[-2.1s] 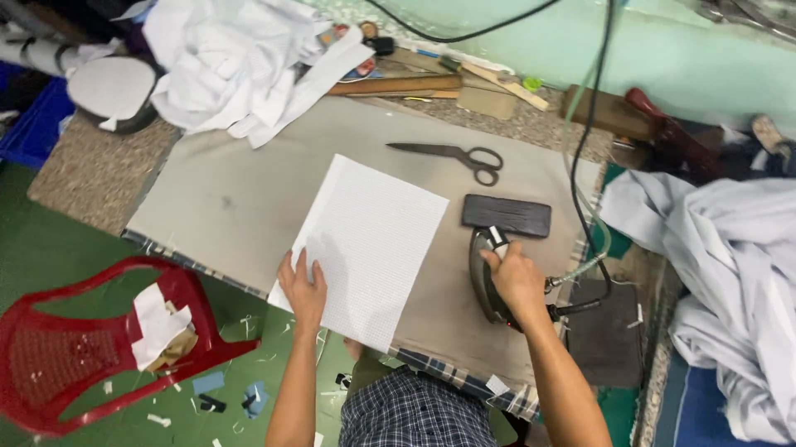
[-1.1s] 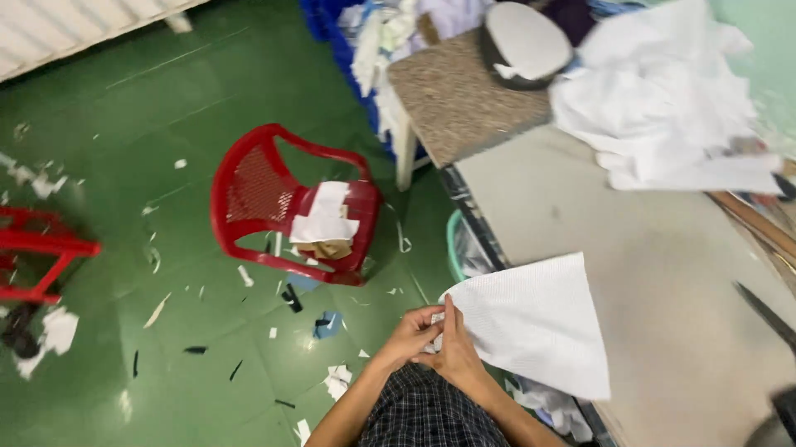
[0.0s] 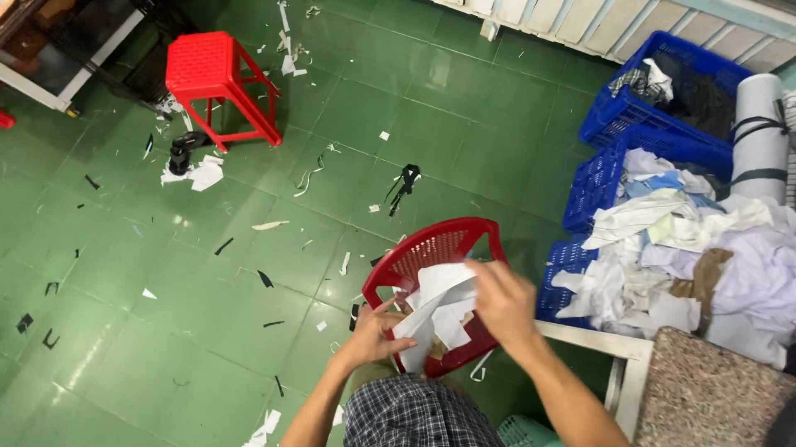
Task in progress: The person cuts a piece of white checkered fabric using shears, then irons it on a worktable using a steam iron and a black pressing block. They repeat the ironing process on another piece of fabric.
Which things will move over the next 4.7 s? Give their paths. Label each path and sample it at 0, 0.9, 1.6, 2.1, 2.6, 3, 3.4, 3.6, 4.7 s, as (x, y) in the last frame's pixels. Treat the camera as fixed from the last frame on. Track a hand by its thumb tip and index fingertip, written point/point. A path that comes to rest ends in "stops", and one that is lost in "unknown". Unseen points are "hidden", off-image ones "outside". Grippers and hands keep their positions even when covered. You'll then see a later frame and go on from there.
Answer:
white checkered fabric piece: (433, 304) (377, 262) (411, 255) (397, 269) (436, 302) hidden hidden hidden (425, 293)
left hand: (417, 342)/(417, 327) (303, 211)/(301, 211) (406, 223)/(407, 206) (385, 267)/(381, 263) (451, 391)/(456, 360) outside outside outside outside
right hand: (482, 276)/(466, 264) (408, 309)/(404, 310) (458, 320)/(472, 317) outside outside outside outside outside outside

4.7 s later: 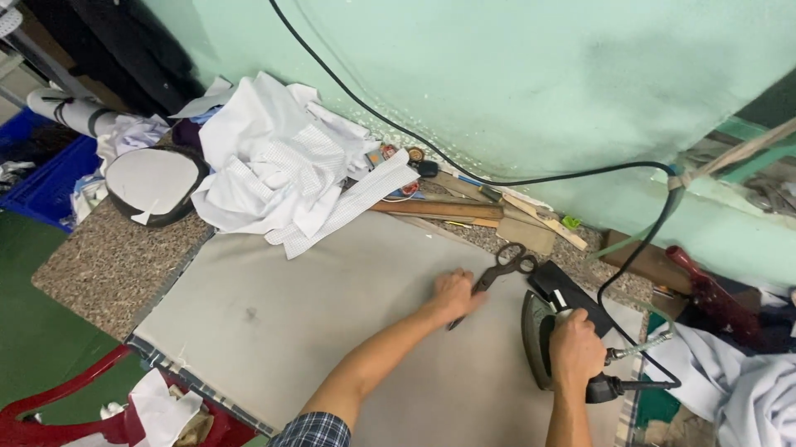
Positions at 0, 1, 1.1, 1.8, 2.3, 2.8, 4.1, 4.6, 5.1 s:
white fabric panel with blue writing: (276, 180) (276, 180) (276, 180) (280, 182) (424, 376) (424, 376) outside outside (394, 329)
steam iron: (557, 341) (560, 318) (550, 322) (560, 328) stops
large dark tailor's shears: (489, 278) (481, 246) stops
left hand: (485, 292)/(469, 281) (207, 321)/(193, 301) (157, 311)/(137, 300) (194, 286)/(191, 264) (205, 289)/(201, 264) (291, 303)/(297, 288) outside (316, 428)/(334, 425) (213, 216)/(226, 216)
right hand: (565, 321)/(577, 328) (536, 299)/(571, 288) (490, 285)/(519, 274) (280, 202)/(303, 187) outside outside outside outside outside

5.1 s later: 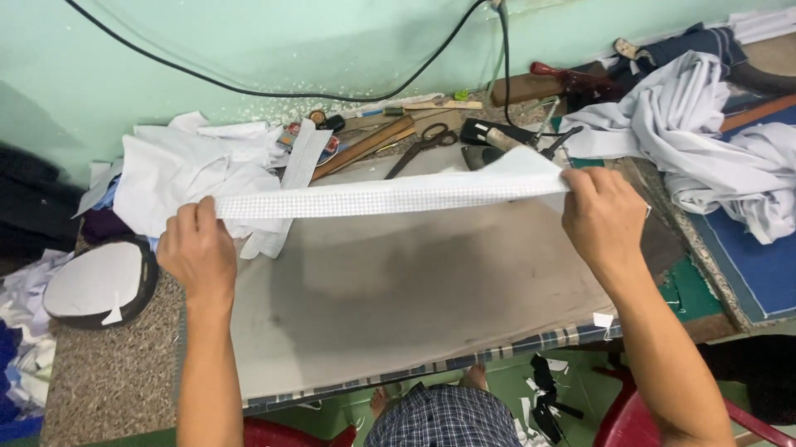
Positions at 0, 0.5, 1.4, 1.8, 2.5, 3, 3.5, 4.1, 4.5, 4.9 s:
white fabric panel with blue writing: (398, 194) (391, 272) (410, 321) stops
steam iron: (510, 149) (510, 149) (510, 149) (510, 149) (510, 149) (503, 160) (518, 216) (304, 356) (240, 311) (230, 300)
left hand: (203, 208)/(213, 203) (274, 342)/(275, 319) (422, 326)/(412, 301) (356, 321)/(342, 301) (347, 365)/(313, 360) (365, 434)/(326, 445) (382, 357)/(351, 346) (240, 365)/(214, 356) (258, 385)/(232, 371) (246, 382)/(223, 369)
right hand: (579, 186)/(565, 179) (552, 295)/(530, 276) (432, 319)/(428, 299) (424, 315)/(418, 300) (521, 194)/(532, 160) (492, 148)/(505, 141) (504, 203)/(519, 197) (291, 376)/(294, 350) (231, 326)/(233, 303) (218, 312)/(224, 290)

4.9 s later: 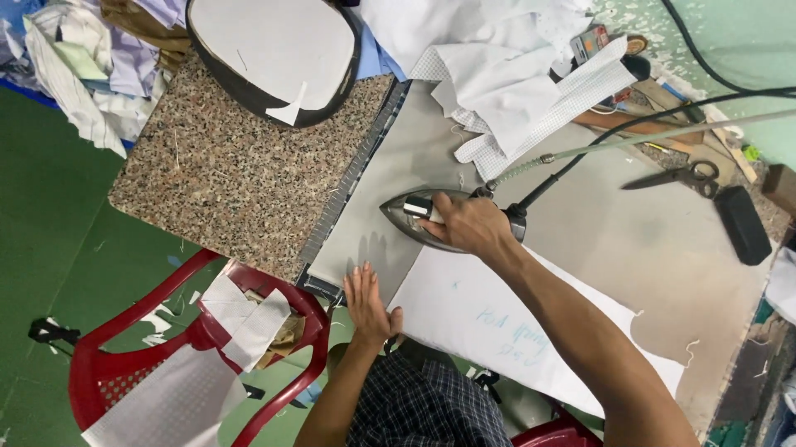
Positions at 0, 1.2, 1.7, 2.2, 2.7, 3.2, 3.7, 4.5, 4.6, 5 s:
steam iron: (445, 221) (629, 398) (693, 402) (686, 394) (670, 399) (686, 382) (692, 377) (706, 390) (705, 394) (693, 387)
black pressing block: (743, 225) (743, 225) (743, 225) (743, 225) (743, 225) (743, 225) (744, 228) (613, 381) (612, 398) (595, 366)
left hand: (401, 309)/(376, 273) (573, 359)/(573, 322) (580, 352)/(584, 321) (622, 320)/(634, 306) (670, 349)/(674, 346) (715, 337)/(707, 333) (733, 260)/(751, 233) (605, 397)/(627, 375) (606, 413)/(627, 396) (601, 382)/(607, 358)
right hand: (424, 222)/(442, 201) (636, 389)/(641, 386) (689, 422)/(716, 401) (682, 401)/(700, 387) (668, 405)/(673, 396) (689, 387)/(685, 387) (702, 387)/(696, 385) (713, 397)/(709, 370) (714, 399)/(711, 376) (703, 383)/(709, 380)

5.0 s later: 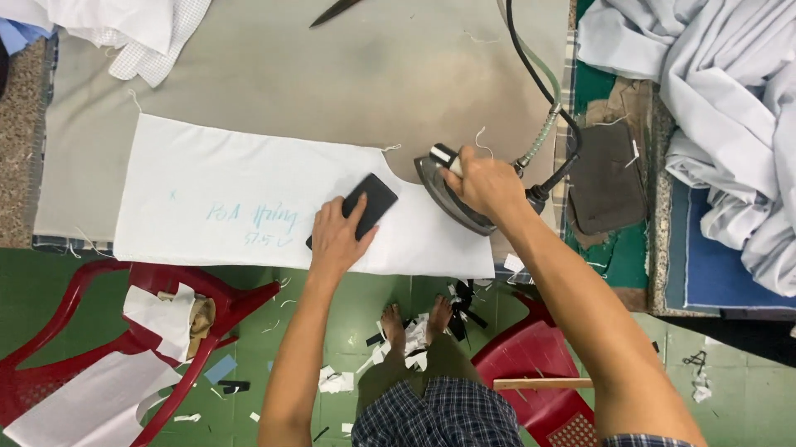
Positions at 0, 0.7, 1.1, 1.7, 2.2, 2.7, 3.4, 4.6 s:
steam iron: (466, 190) (475, 212) (472, 204) (471, 195) (473, 182) (488, 153) (489, 110) (489, 99)
black pressing block: (354, 214) (356, 211) (357, 211) (356, 211) (352, 209) (358, 216) (461, 203) (494, 214)
left hand: (376, 230)/(368, 201) (378, 222)/(360, 194) (378, 223)/(359, 195) (377, 222)/(358, 194) (375, 218)/(352, 193) (365, 257)/(367, 204) (477, 222)/(464, 188) (509, 232)/(492, 203)
right hand: (443, 175)/(467, 173) (453, 185)/(479, 190) (453, 179)/(479, 178) (453, 169)/(479, 169) (453, 162)/(479, 159) (461, 137)/(482, 131) (460, 97)/(478, 89) (496, 125)/(487, 75)

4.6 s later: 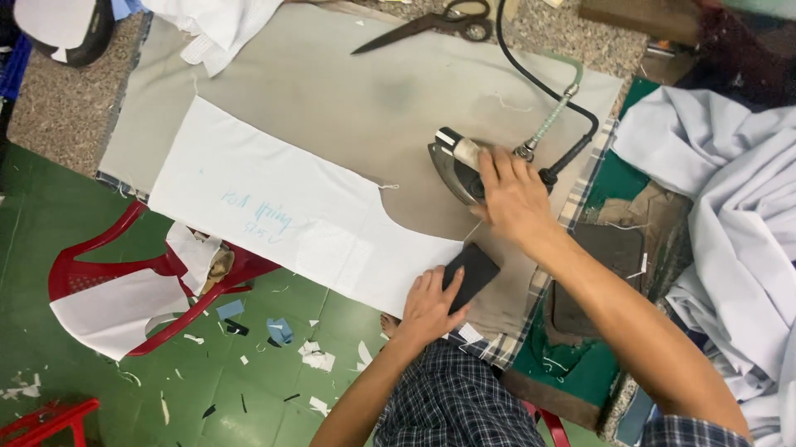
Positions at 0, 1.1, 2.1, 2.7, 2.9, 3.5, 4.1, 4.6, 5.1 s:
steam iron: (479, 176) (306, 222) (346, 202) (359, 200) (370, 188) (363, 188) (313, 175) (281, 147) (281, 143)
black pressing block: (458, 283) (242, 165) (240, 159) (311, 250) (364, 271) (379, 262) stops
left hand: (468, 304)/(461, 271) (249, 180)/(239, 152) (249, 175)/(231, 142) (306, 271)/(322, 242) (354, 287)/(377, 271) (298, 255)/(291, 220) (275, 172)/(267, 144) (221, 121)/(219, 102) (218, 116)/(213, 95)
right hand: (481, 202)/(482, 153) (285, 218)/(307, 201) (333, 178)/(360, 180) (342, 175)/(369, 183) (350, 168)/(378, 170) (331, 171)/(359, 169) (293, 171)/(318, 163) (258, 141)/(284, 135) (260, 139)/(288, 129)

